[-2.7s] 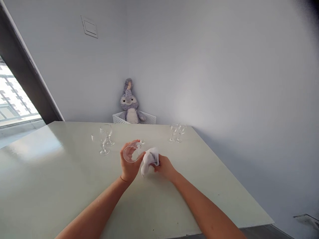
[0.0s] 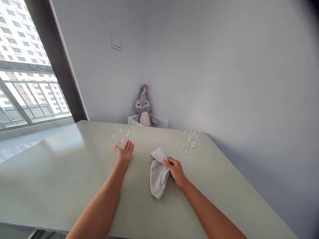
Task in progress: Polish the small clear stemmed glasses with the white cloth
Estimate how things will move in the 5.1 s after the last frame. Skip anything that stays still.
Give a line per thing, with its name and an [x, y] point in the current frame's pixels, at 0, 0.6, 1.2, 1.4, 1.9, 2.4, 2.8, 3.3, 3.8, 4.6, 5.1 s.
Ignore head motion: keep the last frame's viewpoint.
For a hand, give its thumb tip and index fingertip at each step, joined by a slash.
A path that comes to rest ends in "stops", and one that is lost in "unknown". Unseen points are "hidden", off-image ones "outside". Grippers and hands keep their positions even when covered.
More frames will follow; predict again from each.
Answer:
white cloth: [159, 174] [177, 168] [171, 167] [172, 166] [163, 169] [164, 170] [161, 168] [161, 169] [161, 170] [169, 165] [170, 167]
small clear stemmed glass: [119, 139] [128, 138] [160, 149] [162, 155] [158, 151] [164, 155] [163, 157] [162, 157] [163, 158] [166, 155] [166, 157]
left hand: [114, 145]/[117, 145] [123, 141]/[127, 142] [156, 149]/[156, 146] [159, 152]/[160, 150] [159, 153]/[156, 148] [165, 159]/[164, 150] [159, 153]/[161, 150] [160, 153]/[163, 150] [161, 154]/[164, 153] [164, 156]/[166, 150] [162, 160]/[163, 155]
right hand: [165, 161]/[165, 165] [181, 151]/[178, 152] [174, 155]/[173, 158] [180, 152]/[178, 153] [169, 159]/[164, 155] [166, 163]/[163, 159] [162, 168]/[160, 164] [163, 168]/[162, 164] [166, 162]/[164, 163] [169, 159]/[165, 157] [170, 160]/[168, 160]

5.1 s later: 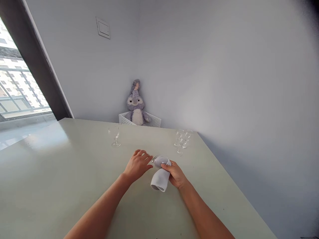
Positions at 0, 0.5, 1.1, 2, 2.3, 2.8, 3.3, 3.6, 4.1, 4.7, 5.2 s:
white cloth: [161, 175] [162, 153] [163, 164] [162, 166] [156, 168] [152, 184] [152, 184] [152, 184] [152, 184] [145, 181] [159, 169]
small clear stemmed glass: [158, 161] [149, 157] [160, 160] [149, 154] [147, 154] [150, 159] [183, 154] [198, 147] [193, 143] [190, 145] [190, 145]
small clear stemmed glass: [115, 136] [115, 136] [115, 136] [115, 136] [115, 136] [115, 136] [115, 136] [115, 136] [115, 136] [114, 137] [127, 137]
left hand: [154, 165]/[155, 159] [144, 160]/[142, 162] [155, 163]/[155, 155] [151, 155]/[147, 147] [151, 156]/[144, 146] [153, 162]/[145, 150] [161, 173]/[160, 155] [158, 168]/[157, 155] [147, 156]/[147, 149] [110, 141]/[113, 141] [122, 135]/[126, 136]
right hand: [161, 165]/[160, 163] [160, 165]/[159, 155] [171, 156]/[166, 156] [161, 162]/[160, 164] [162, 160]/[160, 160] [154, 173]/[155, 166] [174, 155]/[173, 153] [193, 149]/[193, 150] [189, 149]/[190, 149] [151, 165]/[153, 165] [163, 158]/[163, 161]

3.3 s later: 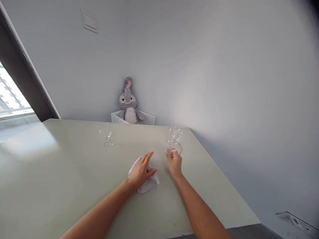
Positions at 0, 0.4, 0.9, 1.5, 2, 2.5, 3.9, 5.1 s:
white cloth: [146, 179] [146, 179] [146, 179] [137, 177] [151, 164] [154, 162] [139, 174] [145, 174]
small clear stemmed glass: [174, 149] [189, 143] [184, 139] [181, 141] stops
small clear stemmed glass: [106, 136] [106, 136] [106, 136] [106, 137] [120, 136] [138, 147] [142, 153] [145, 154]
left hand: [155, 169]/[153, 152] [152, 165]/[151, 152] [141, 154]/[140, 147] [101, 141]/[105, 141] [115, 135]/[118, 136] [135, 148]/[135, 145] [141, 154]/[144, 147] [142, 155]/[144, 145]
right hand: [167, 152]/[167, 149] [185, 145]/[185, 146] [182, 145]/[183, 144] [145, 163]/[147, 162] [156, 154]/[157, 157] [161, 152]/[162, 148] [146, 162]/[144, 156] [150, 157]/[146, 155]

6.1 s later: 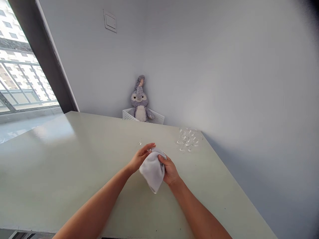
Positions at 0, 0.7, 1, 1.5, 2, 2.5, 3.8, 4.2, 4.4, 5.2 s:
white cloth: [153, 171] [155, 173] [163, 162] [164, 151] [152, 176] [161, 187] [155, 180] [155, 180] [155, 180] [154, 177]
small clear stemmed glass: [154, 151] [156, 154] [153, 150] [158, 157] [158, 146] [151, 152] [147, 146] [183, 148] [195, 150] [191, 149]
left hand: [151, 150]/[154, 145] [149, 154]/[153, 150] [147, 152]/[149, 150] [155, 160]/[154, 161] [154, 154]/[156, 153] [155, 155]/[156, 148] [154, 153]/[147, 141] [154, 155]/[154, 146] [153, 153]/[152, 148] [143, 157]/[151, 156]
right hand: [157, 157]/[155, 154] [157, 161]/[155, 155] [170, 158]/[163, 148] [161, 156]/[157, 152] [161, 152]/[154, 152] [156, 158]/[149, 164] [158, 157]/[159, 153] [175, 153]/[175, 152] [187, 154]/[186, 155] [172, 170]/[173, 173]

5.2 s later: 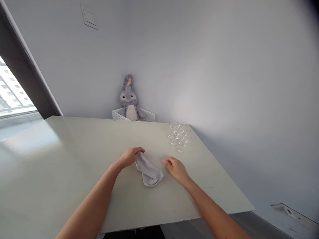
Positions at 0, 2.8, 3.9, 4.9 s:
white cloth: [149, 171] [147, 164] [146, 195] [141, 197]
small clear stemmed glass: [174, 136] [174, 136] [174, 136] [155, 136]
small clear stemmed glass: [181, 142] [181, 142] [170, 140] [133, 140]
left hand: [137, 154]/[145, 152] [129, 206]/[130, 206] [153, 211]/[160, 194] [135, 146]/[134, 144]
right hand: [165, 162]/[166, 165] [155, 178]/[145, 168] [165, 150]/[165, 144] [151, 143]/[152, 138]

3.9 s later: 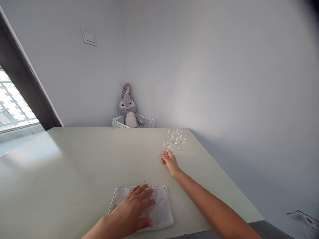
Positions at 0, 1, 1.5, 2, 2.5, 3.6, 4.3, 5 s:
small clear stemmed glass: [172, 141] [153, 143] [116, 148] [104, 143] stops
small clear stemmed glass: [182, 141] [182, 141] [182, 141] [182, 141] [182, 141] [172, 144] [124, 138] [115, 138]
small clear stemmed glass: [168, 147] [130, 148] [106, 147] [97, 147] stops
small clear stemmed glass: [169, 135] [169, 135] [169, 135] [169, 137] [162, 137] [118, 145] [114, 147] [111, 147]
left hand: [151, 225]/[158, 206] [133, 155]/[132, 152] [112, 154]/[111, 151] [103, 155]/[96, 150] [105, 156]/[99, 146] [125, 153]/[125, 154] [119, 154]/[119, 151] [116, 155]/[115, 152]
right hand: [163, 157]/[163, 151] [150, 150]/[151, 145] [116, 152]/[117, 144] [165, 145]/[167, 143] [159, 144]/[160, 139] [170, 147]/[172, 146] [124, 145]/[123, 145] [137, 148]/[137, 145]

